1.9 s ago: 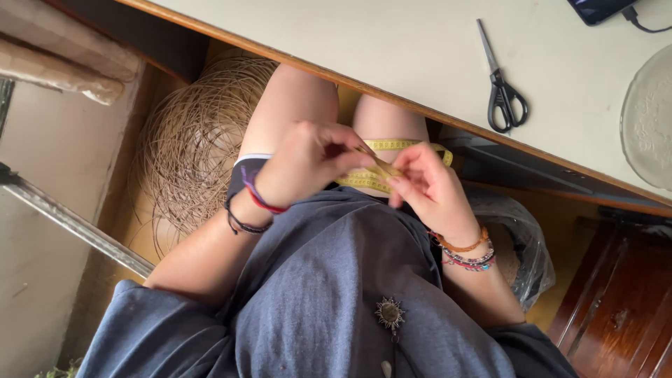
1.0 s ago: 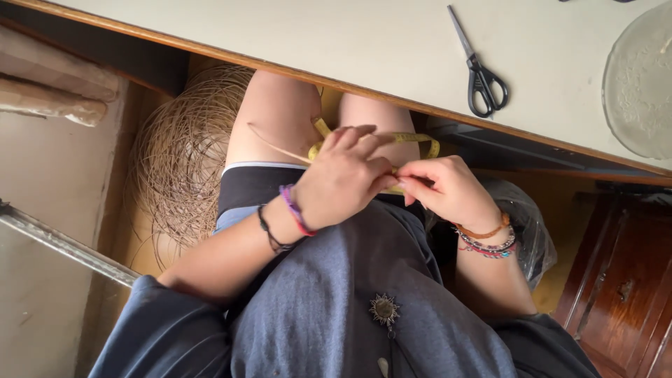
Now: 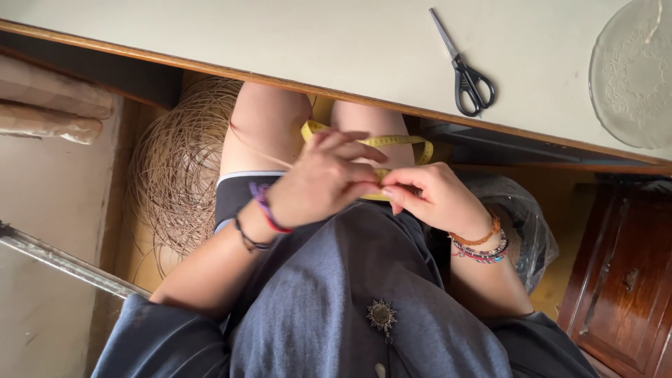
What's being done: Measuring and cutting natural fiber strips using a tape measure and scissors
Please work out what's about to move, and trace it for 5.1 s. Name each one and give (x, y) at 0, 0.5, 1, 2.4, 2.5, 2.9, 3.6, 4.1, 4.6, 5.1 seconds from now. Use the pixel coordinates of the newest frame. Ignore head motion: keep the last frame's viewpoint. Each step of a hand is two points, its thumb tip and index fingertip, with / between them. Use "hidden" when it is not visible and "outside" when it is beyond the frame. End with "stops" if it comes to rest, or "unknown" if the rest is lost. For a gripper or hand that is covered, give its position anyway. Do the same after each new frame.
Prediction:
yellow tape measure: (380, 176) (362, 178) (358, 171) (351, 174) (352, 174) (380, 180) (343, 164) (322, 144) stops
tan fiber strip: (380, 185) (359, 177) (358, 167) (354, 171) (354, 170) (383, 175) (373, 164) (374, 164) (380, 160) (367, 140)
left hand: (384, 193)/(372, 189) (319, 175)/(304, 169) (299, 162)/(290, 157) (301, 167)/(291, 166) (299, 167)/(289, 166) (380, 180)/(369, 176) (386, 176)/(381, 154) (386, 162)/(386, 154) (380, 157)/(358, 165) (260, 107)/(237, 136)
right hand: (386, 193)/(382, 198) (403, 187)/(401, 192) (439, 178)/(434, 189) (423, 172)/(415, 173) (421, 172)/(415, 173) (392, 177)/(387, 177) (377, 175)/(366, 165) (367, 163)/(367, 180) (374, 166)/(365, 164) (474, 168)/(472, 184)

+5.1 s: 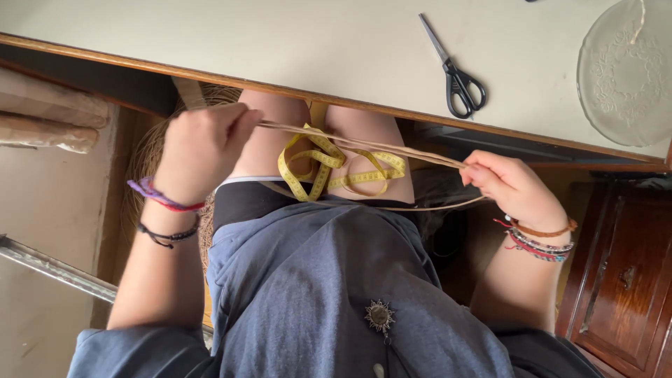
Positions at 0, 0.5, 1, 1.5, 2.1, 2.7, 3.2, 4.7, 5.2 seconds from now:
yellow tape measure: (326, 164) (326, 164) (326, 164) (326, 164) (326, 164) (326, 164) (326, 164) (322, 140) (330, 155)
tan fiber strip: (362, 144) (385, 156) (377, 167) (369, 162) (375, 165) (364, 162) (326, 133) (314, 130) (306, 137)
left hand: (256, 113)/(235, 142) (336, 147)/(328, 161) (323, 159)/(315, 143) (328, 167)/(311, 141) (350, 170)/(351, 166) (327, 163)/(327, 163) (295, 144)/(289, 128) (357, 184)/(350, 173) (386, 200)/(363, 189)
right hand: (469, 169)/(467, 186) (432, 164)/(424, 171) (412, 168)/(403, 171) (399, 165)/(395, 167) (409, 163)/(400, 164) (403, 164)/(399, 165) (410, 151)/(404, 151) (409, 152)/(404, 151) (381, 157)/(378, 157)

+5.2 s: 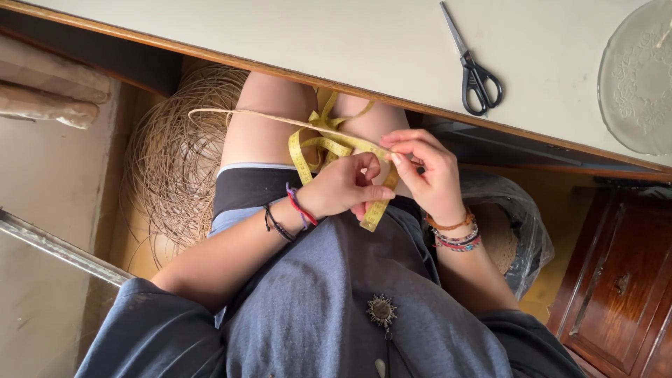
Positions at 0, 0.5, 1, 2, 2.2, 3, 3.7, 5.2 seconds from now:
yellow tape measure: (338, 147) (326, 148) (324, 143) (365, 166) (357, 154) (387, 188) (369, 173) (321, 131)
tan fiber strip: (315, 127) (315, 129) (320, 114) (315, 127) (333, 133) (388, 178) (370, 169) (389, 171)
left hand: (392, 196)/(370, 183) (388, 201)/(401, 179) (387, 170)/(383, 166) (355, 140)/(355, 150) (301, 113)/(303, 128) (389, 182)/(381, 177) (312, 162)/(306, 158) (385, 176)/(376, 176)
right hand: (391, 152)/(388, 152) (394, 158)/(387, 159) (398, 153)/(395, 156) (394, 172)/(387, 160) (434, 175)/(424, 174) (404, 185)/(395, 187) (436, 183)/(427, 183) (390, 176)/(389, 175)

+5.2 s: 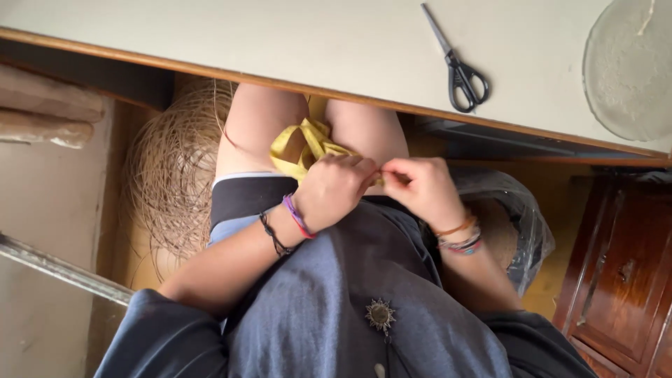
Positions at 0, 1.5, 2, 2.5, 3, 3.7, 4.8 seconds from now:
black-handled scissors: (455, 65) (382, 189) (368, 176) (377, 174) (413, 85) (409, 68) (409, 68)
tan fiber strip: (380, 171) (342, 120) (367, 151) (360, 164) (359, 141) (388, 127) (359, 146)
left hand: (376, 176)/(367, 177) (324, 131)/(329, 144) (356, 160)/(356, 175) (356, 175)/(352, 196) (352, 157)/(354, 172) (365, 145)/(362, 139) (336, 130)/(352, 140)
right hand: (382, 177)/(380, 175) (382, 227)/(374, 191) (353, 213)/(357, 180) (367, 208)/(373, 206) (422, 117)/(431, 67) (402, 126)/(387, 123) (398, 160)/(394, 165)

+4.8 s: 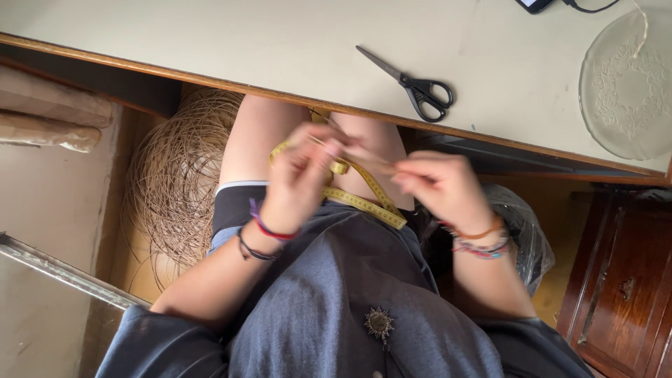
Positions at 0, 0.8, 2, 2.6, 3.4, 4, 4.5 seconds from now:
tan fiber strip: (362, 159) (380, 166) (364, 171) (348, 184) (385, 202) stops
left hand: (340, 143)/(355, 152) (316, 159)/(327, 168) (275, 168)/(277, 172) (269, 181)/(256, 194) (391, 218)/(374, 202) (361, 203)/(350, 209) (373, 205)/(365, 198)
right hand: (400, 173)/(395, 177) (450, 182)/(444, 183) (458, 194)/(449, 199) (442, 196)/(436, 202) (392, 202)/(390, 206) (400, 195)/(396, 199) (390, 195)/(388, 200)

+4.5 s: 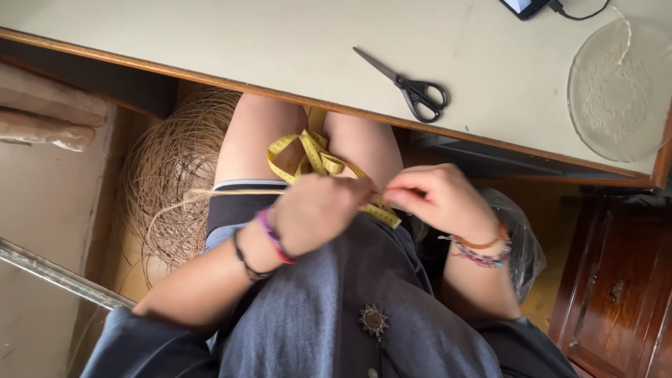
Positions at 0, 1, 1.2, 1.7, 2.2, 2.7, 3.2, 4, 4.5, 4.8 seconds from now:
black-handled scissors: (405, 84) (405, 84) (405, 84) (405, 84) (405, 84) (405, 84) (401, 85) (392, 203) (382, 195) (395, 125)
tan fiber strip: (378, 195) (371, 201) (370, 190) (361, 199) (356, 185) (372, 190) (337, 167) (361, 184) (360, 185) (352, 166)
left hand: (368, 203)/(361, 197) (380, 216)/(366, 195) (346, 199)/(341, 197) (368, 220)/(354, 173) (302, 190)/(294, 200) (374, 200)/(369, 188) (325, 174)/(323, 187) (349, 194)/(347, 203) (354, 191)/(349, 212) (341, 177)/(343, 191)
right hand: (385, 192)/(382, 198) (374, 202)/(374, 208) (402, 192)/(399, 197) (383, 201)/(382, 204) (420, 186)/(415, 194) (382, 182)/(391, 193) (425, 113)/(421, 82) (397, 250)/(376, 212) (379, 229)/(375, 213) (405, 172)/(402, 119)

